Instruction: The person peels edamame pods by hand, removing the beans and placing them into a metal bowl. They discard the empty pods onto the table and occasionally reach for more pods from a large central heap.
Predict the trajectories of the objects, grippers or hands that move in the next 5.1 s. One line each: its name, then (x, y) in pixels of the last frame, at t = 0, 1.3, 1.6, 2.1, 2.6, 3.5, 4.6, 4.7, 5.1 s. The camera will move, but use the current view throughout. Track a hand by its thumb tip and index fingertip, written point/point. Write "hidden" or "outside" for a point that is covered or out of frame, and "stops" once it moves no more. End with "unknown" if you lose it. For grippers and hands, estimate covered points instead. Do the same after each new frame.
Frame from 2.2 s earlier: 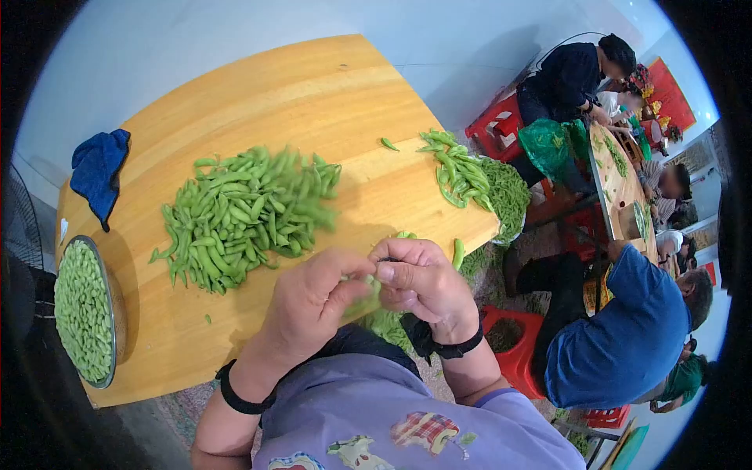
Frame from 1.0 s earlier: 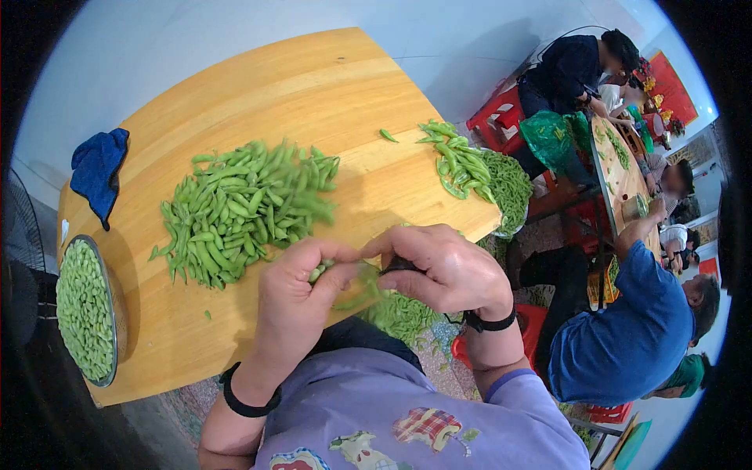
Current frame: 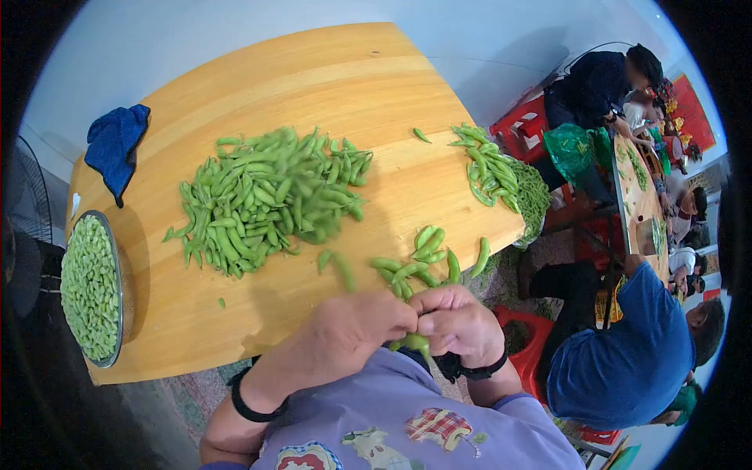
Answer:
green edamame pod: (415, 342) (355, 345) hidden hidden hidden hidden hidden hidden hidden
green edamame pod: hidden hidden hidden hidden hidden hidden (399, 283) (399, 293) (397, 309)
small black peeling blade: hidden hidden hidden (463, 298) (464, 313) (454, 328) (420, 294) (423, 299) (431, 299)
left hand: (399, 326)/(412, 319) (335, 360)/(337, 343) (387, 330)/(384, 317) (67, 285)/(65, 273) (35, 274)/(29, 251) (319, 219)/(315, 221) (400, 267)/(394, 269) (396, 273)/(390, 276) (385, 311)/(388, 311)
right hand: (421, 323)/(410, 326) (371, 368)/(358, 345) (489, 297)/(487, 258) (447, 308)/(441, 290) (449, 321)/(443, 303) (434, 339)/(432, 324) (403, 302)/(407, 285) (405, 307)/(407, 289) (414, 322)/(396, 324)

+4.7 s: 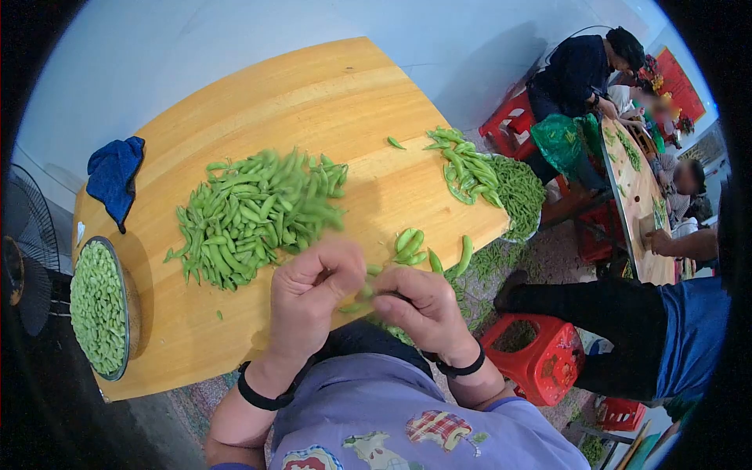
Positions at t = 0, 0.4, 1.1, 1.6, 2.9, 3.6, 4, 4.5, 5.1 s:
green edamame pod: hidden hidden hidden hidden (377, 289) (382, 272) (373, 277) (374, 285) (375, 295)
small black peeling blade: (390, 295) (400, 296) (415, 297) (419, 288) (410, 281) (413, 279) (409, 283) (400, 281) (414, 278)
left hand: (360, 271)/(353, 274) (347, 305)/(354, 307) (323, 280)/(332, 273) (290, 220)/(291, 207) (369, 263)/(372, 265) (376, 272)/(377, 269) (362, 279)/(347, 265) (372, 303)/(378, 292) (364, 311)/(365, 299)
right hand: (374, 303)/(375, 287) (381, 317)/(366, 321) (400, 301)/(399, 287) (400, 293)/(396, 280) (390, 295)/(384, 287) (390, 287)/(389, 277) (393, 291)/(387, 264) (391, 289)/(381, 287) (390, 280)/(385, 285)

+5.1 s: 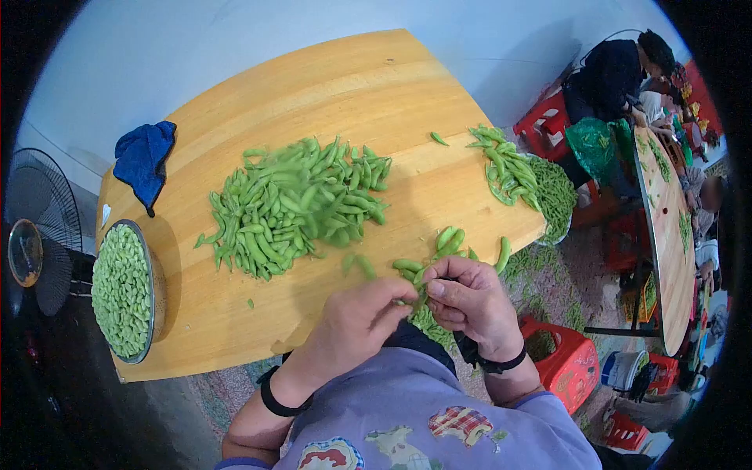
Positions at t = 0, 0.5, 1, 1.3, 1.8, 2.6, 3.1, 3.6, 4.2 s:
green edamame pod: (419, 294) (436, 286) hidden hidden hidden hidden hidden hidden hidden
green edamame pod: hidden hidden hidden (362, 229) (408, 262) (415, 287) (418, 265) (427, 268) (445, 280)
small black peeling blade: (458, 278) (467, 276) (457, 293) (446, 269) (432, 271) (448, 283) (458, 273) stops
left hand: (406, 310)/(409, 298) (385, 309)/(384, 298) (337, 225)/(341, 216) (343, 207)/(347, 199) (406, 237)/(401, 234) (407, 257)/(403, 257) (420, 285)/(418, 267) (417, 287)/(407, 267) (430, 295)/(432, 279)
right hand: (436, 280)/(429, 284) (452, 278)/(443, 277) (443, 300)/(440, 297) (427, 277)/(424, 266) (417, 281)/(417, 263) (429, 300)/(417, 294) (439, 281)/(432, 281) (440, 273)/(434, 266) (464, 266)/(450, 266)

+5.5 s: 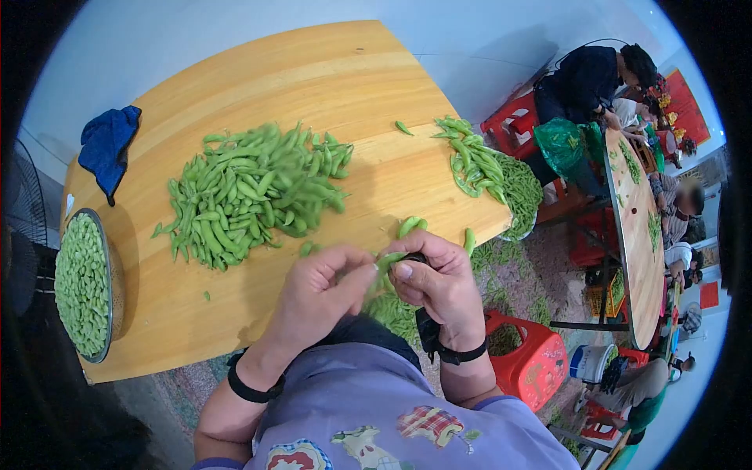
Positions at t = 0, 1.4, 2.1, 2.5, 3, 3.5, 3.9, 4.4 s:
green edamame pod: (385, 266) (386, 290) (375, 324) (386, 332) (377, 314) (382, 314) (371, 324) (377, 335)
small black peeling blade: (411, 258) (417, 264) (400, 283) (402, 285) (405, 288) (407, 291) (406, 301) (410, 302)
left hand: (371, 269)/(375, 272) (373, 292)/(369, 284) (370, 311)/(368, 297) (379, 326)/(389, 305) (364, 307)/(375, 284) (376, 311)/(360, 298) (369, 316)/(355, 305) (375, 334)/(390, 319)
right hand: (399, 265)/(390, 255) (402, 270)/(396, 265) (388, 288)/(380, 290) (397, 297)/(387, 310) (390, 281)/(371, 289) (397, 298)/(386, 278) (391, 316)/(382, 302) (400, 319)/(386, 315)

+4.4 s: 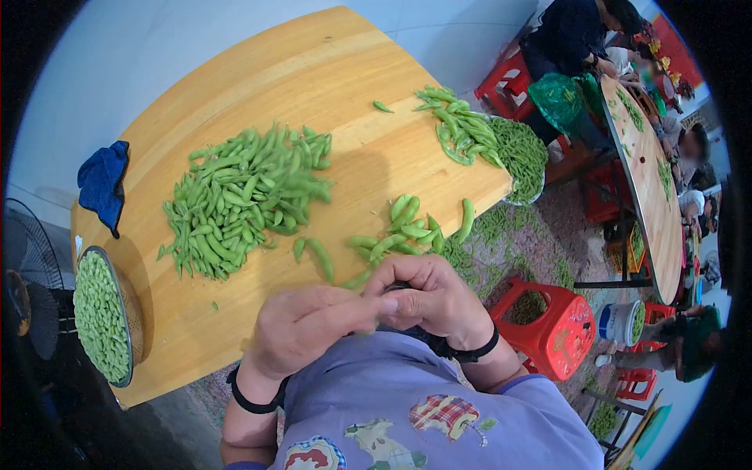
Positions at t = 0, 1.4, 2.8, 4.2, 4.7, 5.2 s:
green edamame pod: (365, 325) (347, 320) hidden hidden hidden hidden
green edamame pod: hidden hidden hidden (343, 269) (357, 289) (356, 283)
small black peeling blade: (396, 287) (381, 292) (386, 252) (378, 260) (386, 268) (387, 274)
left hand: (365, 325)/(374, 308) (341, 296)/(342, 287) (292, 262)/(299, 260) (331, 285)/(322, 276) (346, 293)/(345, 290) (353, 290)/(345, 293)
right hand: (387, 306)/(373, 304) (363, 312)/(361, 292) (371, 260)/(375, 206) (361, 276)/(353, 264) (366, 283)/(361, 272) (367, 288)/(372, 281)

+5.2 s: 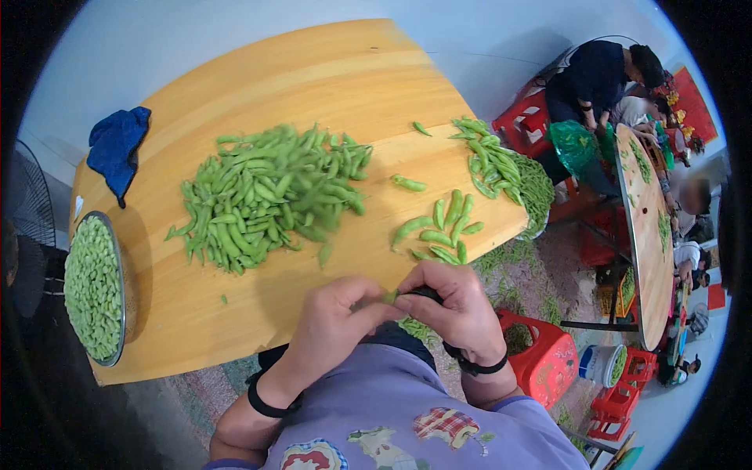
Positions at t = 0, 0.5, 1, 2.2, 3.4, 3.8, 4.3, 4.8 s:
green edamame pod: (390, 298) (384, 313) (374, 283) hidden hidden hidden hidden hidden
green edamame pod: hidden hidden hidden hidden (369, 271) (382, 303) (385, 284) (382, 246)
small black peeling blade: (422, 294) (416, 308) (403, 303) (402, 291) (399, 267) (404, 273) (411, 280) (389, 275)
left hand: (385, 305)/(377, 306) (378, 306)/(377, 321) (366, 281)/(367, 268) (326, 221)/(323, 210) (370, 253)/(364, 250) (374, 272)/(368, 272) (384, 265)/(378, 278) (371, 259)/(375, 246)
right hand: (402, 304)/(407, 298) (402, 310)/(405, 302) (389, 306)/(393, 285) (389, 300)/(387, 293) (381, 284)/(374, 268) (398, 300)/(380, 296) (397, 289)/(396, 296) (383, 281)/(391, 268)

